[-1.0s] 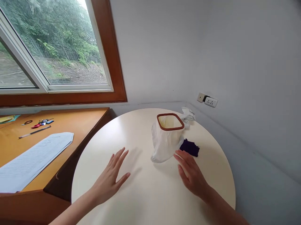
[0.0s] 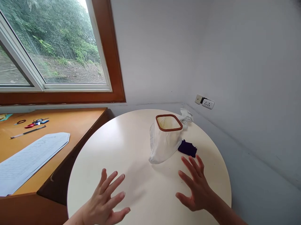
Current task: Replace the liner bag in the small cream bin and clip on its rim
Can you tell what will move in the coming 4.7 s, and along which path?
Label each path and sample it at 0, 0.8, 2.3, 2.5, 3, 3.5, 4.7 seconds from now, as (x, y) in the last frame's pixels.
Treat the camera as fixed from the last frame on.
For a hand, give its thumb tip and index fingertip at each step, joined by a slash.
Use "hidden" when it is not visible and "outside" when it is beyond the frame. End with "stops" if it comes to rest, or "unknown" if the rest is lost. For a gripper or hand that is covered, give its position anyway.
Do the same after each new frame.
small cream bin: (168, 134) (168, 134) hidden (145, 155) (135, 149) stops
brown bin rim: (169, 122) (169, 122) (142, 136) (146, 126) (174, 139) (167, 143) (168, 146)
translucent white liner bag: (164, 143) (164, 143) hidden (146, 164) (137, 156) (135, 160) (133, 134)
left hand: (123, 198)/(124, 195) (131, 194)/(136, 173) unknown
right hand: (177, 190)/(179, 172) (168, 191)/(163, 169) (148, 148)/(146, 147) (154, 139)/(151, 138) (173, 149)/(172, 149) (169, 147)/(167, 146) (175, 119)/(174, 119)

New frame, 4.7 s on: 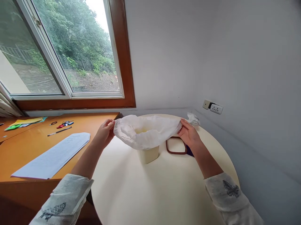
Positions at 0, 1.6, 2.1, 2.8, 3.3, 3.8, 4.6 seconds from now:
small cream bin: (149, 148) (145, 147) (150, 146) (150, 137) (151, 138) (151, 136) (157, 140)
brown bin rim: (176, 146) (176, 146) (176, 146) (176, 146) (175, 145) (178, 146) (180, 156)
translucent white liner bag: (147, 131) (112, 83) (126, 141) (121, 148) stops
white liner bag with dark print: (192, 121) (192, 121) (192, 121) (192, 121) (192, 121) (192, 121) (179, 122)
left hand: (117, 121)/(114, 123) (96, 68)/(87, 65) (117, 144)/(120, 143) (109, 154)/(114, 145) (143, 144)/(143, 131) (148, 141)/(147, 135) (152, 147)/(151, 142)
right hand: (181, 121)/(180, 121) (151, 149)/(150, 139) (156, 149)/(159, 149) (154, 141)/(153, 136) (181, 152)/(180, 147) (185, 157)/(183, 159) unknown

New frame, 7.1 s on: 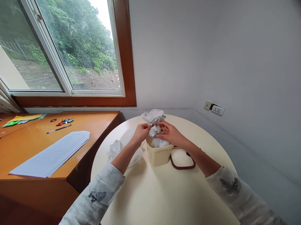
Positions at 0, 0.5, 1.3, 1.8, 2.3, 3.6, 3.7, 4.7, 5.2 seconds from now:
white liner bag with dark print: (155, 127) (157, 131) (155, 134) (157, 136) (156, 137) (160, 134) (160, 134) (162, 135) (164, 130)
left hand: (156, 124)/(155, 130) (154, 131)/(156, 128) (152, 126)/(149, 126) (150, 127)/(148, 126) (151, 129)/(151, 127) (149, 126)/(150, 129) (150, 126)/(150, 130) (153, 130)/(152, 132) (149, 134)/(153, 135)
right hand: (158, 136)/(157, 126) (157, 130)/(157, 131) (155, 133)/(158, 131) (161, 134)/(162, 134) (162, 133)/(161, 136) (168, 129)/(167, 125) (167, 129)/(167, 124) (170, 125)/(170, 123) (174, 114)/(174, 115)

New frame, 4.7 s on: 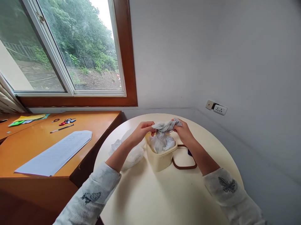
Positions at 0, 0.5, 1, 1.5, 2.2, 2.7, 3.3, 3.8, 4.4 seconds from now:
white liner bag with dark print: (163, 134) (165, 129) (167, 117) (152, 126) (153, 119) (154, 126) (170, 155) (160, 157) (157, 155)
left hand: (154, 129)/(153, 132) (151, 133)/(154, 134) (160, 128)/(159, 131) (155, 121)/(152, 126) (141, 107)/(140, 103) (121, 132)/(124, 117) (156, 173)/(155, 151) (149, 150)/(150, 155) (139, 137)/(136, 140)
right hand: (171, 125)/(171, 123) (175, 113)/(176, 115) (166, 93)/(169, 94) (157, 114)/(159, 119) (163, 115)/(161, 113) (183, 109)/(183, 106) (189, 136)/(186, 140) (173, 173)/(168, 167) (187, 136)/(184, 134)

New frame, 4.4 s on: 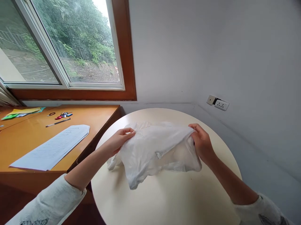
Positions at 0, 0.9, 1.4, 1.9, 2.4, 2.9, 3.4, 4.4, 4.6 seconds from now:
white liner bag with dark print: (158, 151) (157, 146) (156, 145) (159, 147) (162, 151) (164, 157) (160, 156) (160, 161) (159, 160)
left hand: (137, 132)/(135, 136) (141, 124)/(142, 125) (141, 118)/(139, 121) (139, 135)/(140, 129) (148, 150)/(153, 142) (145, 161)/(149, 166) (148, 173)/(153, 175) (162, 156)/(146, 134) (161, 155)/(148, 135)
right hand: (189, 132)/(186, 130) (175, 121)/(177, 121) (166, 116)/(167, 117) (168, 135)/(169, 134) (169, 139)/(166, 138) (177, 153)/(179, 156) (173, 162)/(174, 163) (168, 138)/(156, 142) (167, 140)/(158, 140)

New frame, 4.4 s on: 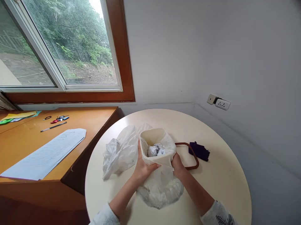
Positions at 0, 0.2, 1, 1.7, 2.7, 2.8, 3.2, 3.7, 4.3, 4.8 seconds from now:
brown bin rim: (186, 156) (186, 156) (185, 153) (186, 130) (160, 123) (161, 123) (164, 124) (172, 125) (157, 139) (154, 140)
white liner bag with dark print: (159, 169) (158, 168) (158, 166) (157, 168) (159, 165) (159, 165) (158, 165) (160, 168) (153, 171) (153, 171)
left hand: (160, 164)/(143, 139) (160, 163)/(146, 140) (155, 166)/(137, 139) (149, 162)/(144, 150) (165, 165)/(172, 166) (167, 167)/(173, 168) (177, 154)/(171, 140) (174, 157)/(179, 137) (146, 132)/(145, 124) (143, 135)/(145, 125)
right hand: (167, 143)/(154, 147) (166, 145)/(156, 145) (191, 166)/(188, 166) (193, 134)/(193, 135) (165, 127)/(170, 131) (166, 126)/(172, 131) (167, 128)/(172, 132) (180, 126)/(180, 134) (159, 157)/(162, 156) (166, 156)/(167, 156)

